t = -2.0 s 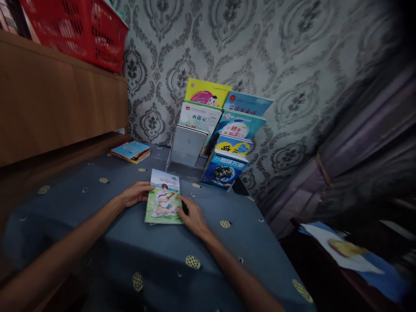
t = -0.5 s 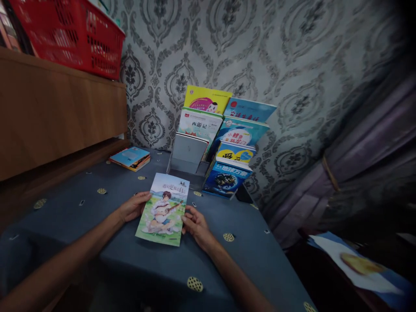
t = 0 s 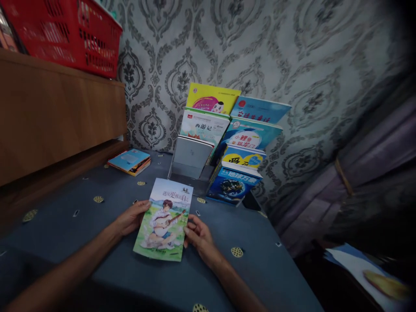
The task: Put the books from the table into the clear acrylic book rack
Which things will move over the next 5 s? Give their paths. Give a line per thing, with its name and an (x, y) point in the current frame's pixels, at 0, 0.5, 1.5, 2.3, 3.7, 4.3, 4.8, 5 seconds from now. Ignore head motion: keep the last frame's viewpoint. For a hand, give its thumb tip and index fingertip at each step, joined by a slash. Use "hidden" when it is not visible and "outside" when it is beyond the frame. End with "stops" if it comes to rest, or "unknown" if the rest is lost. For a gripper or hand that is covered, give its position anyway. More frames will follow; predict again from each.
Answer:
book with boy playing guitar on cover: (165, 219) (169, 220) (186, 174) (194, 154) (187, 184) (195, 153) (194, 161) (191, 164)
left hand: (154, 204)/(159, 205) (156, 205)/(161, 207) (175, 165)/(178, 165) (183, 147)/(179, 153) (175, 185)/(174, 184) (179, 153)/(176, 152) unknown
right hand: (184, 227)/(181, 220) (191, 223)/(187, 219) (202, 179)/(199, 176) (206, 162)/(204, 159) (198, 191)/(196, 190) (211, 160)/(208, 160) (206, 168)/(203, 168) (203, 170)/(200, 171)

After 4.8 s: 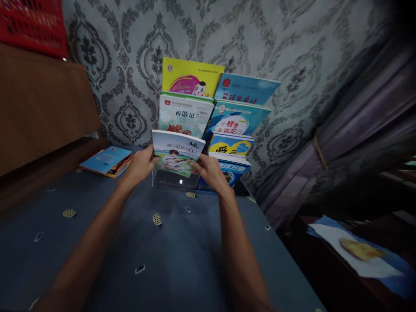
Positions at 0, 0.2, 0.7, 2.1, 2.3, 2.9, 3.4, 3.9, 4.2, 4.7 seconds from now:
book with boy playing guitar on cover: (176, 156) (174, 160) (174, 159) (178, 142) (176, 144) (176, 145) (175, 152) stops
right hand: (190, 163)/(187, 163) (187, 166)/(184, 167) (189, 167)/(186, 167) (190, 150)/(187, 147) (190, 152)/(188, 150) (191, 153)/(189, 150) (189, 156)/(187, 151) (191, 155)/(190, 152) (191, 155)/(189, 151) (192, 153)/(190, 148)

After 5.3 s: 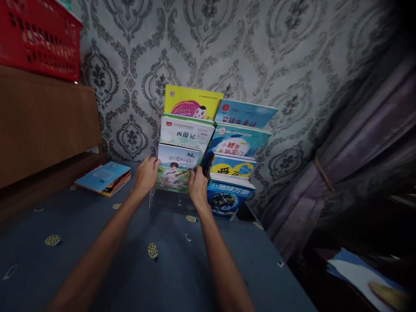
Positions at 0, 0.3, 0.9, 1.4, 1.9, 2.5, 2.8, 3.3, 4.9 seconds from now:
left hand: (158, 160)/(158, 166) (158, 159)/(157, 167) (162, 151)/(159, 149) (161, 151)/(157, 152) (161, 148)/(157, 153) (159, 149)/(156, 153) (156, 153)/(154, 155) (157, 156)/(156, 157) unknown
right hand: (192, 171)/(190, 165) (191, 171)/(190, 165) (191, 171)/(189, 166) (192, 169)/(189, 167) (190, 171)/(188, 168) (181, 170)/(181, 155) (181, 174)/(181, 159) (181, 176)/(180, 162) (141, 241)/(132, 240)

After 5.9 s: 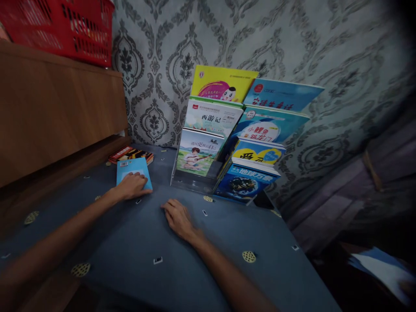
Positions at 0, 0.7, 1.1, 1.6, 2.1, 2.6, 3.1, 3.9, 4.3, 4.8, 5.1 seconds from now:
light blue book with girl in hat on cover: (133, 176) (136, 186) (149, 203) (177, 218) (174, 218) (176, 217) (176, 219) (177, 217) (180, 218) (179, 217) (182, 215)
left hand: (149, 186)/(145, 184) (142, 177)/(136, 166) (145, 191)/(138, 185) (158, 210)/(162, 197) (161, 209)/(161, 199) (163, 207)/(167, 197) (152, 229)/(164, 197) (152, 230)/(163, 198) (160, 235)/(177, 221) (163, 234)/(183, 223) (163, 226)/(175, 227)
right hand: (167, 210)/(160, 211) (170, 207)/(161, 204) (174, 202)/(164, 196) (157, 212)/(155, 200) (185, 216)/(189, 202) (190, 216)/(194, 203) (188, 218)/(191, 204) (189, 221)/(191, 205) (194, 217)/(195, 202) (194, 219)/(195, 203) (200, 214)/(196, 207)

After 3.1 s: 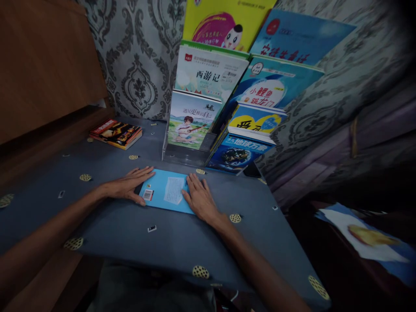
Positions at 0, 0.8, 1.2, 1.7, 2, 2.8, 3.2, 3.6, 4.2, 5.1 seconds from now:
light blue book with girl in hat on cover: (168, 192) (169, 190) (171, 191) (170, 190) (172, 188) (183, 180) (171, 196) stops
left hand: (145, 203)/(155, 172) (145, 203)/(155, 173) (154, 207)/(170, 194) (157, 206)/(177, 195) (156, 199)/(168, 199) (169, 170)/(168, 175) (161, 181)/(157, 178) (158, 182)/(160, 178) (157, 184)/(160, 177) (185, 221)/(196, 217)
right hand: (181, 190)/(183, 177) (182, 193)/(184, 178) (187, 189)/(188, 175) (187, 190)/(188, 176) (193, 186)/(188, 180) (193, 193)/(187, 195) (187, 197)/(181, 202) (186, 190)/(187, 199) (174, 183)/(168, 171) (190, 182)/(183, 172)

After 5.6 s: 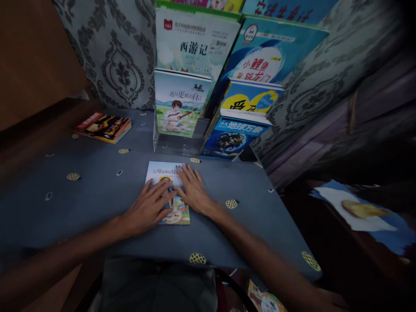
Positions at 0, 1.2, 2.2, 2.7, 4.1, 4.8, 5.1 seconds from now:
light blue book with girl in hat on cover: (166, 192) (168, 186) (165, 156) (167, 138) (167, 128) (178, 102) (178, 104)
left hand: (171, 208)/(178, 193) (156, 159)/(160, 164) (147, 149)/(145, 156) unknown
right hand: (174, 187)/(175, 170) (185, 184)/(190, 168) (184, 165)/(179, 160) (186, 146)/(182, 143) (192, 124)/(188, 127) (208, 96)/(203, 95) (207, 101)/(202, 96)

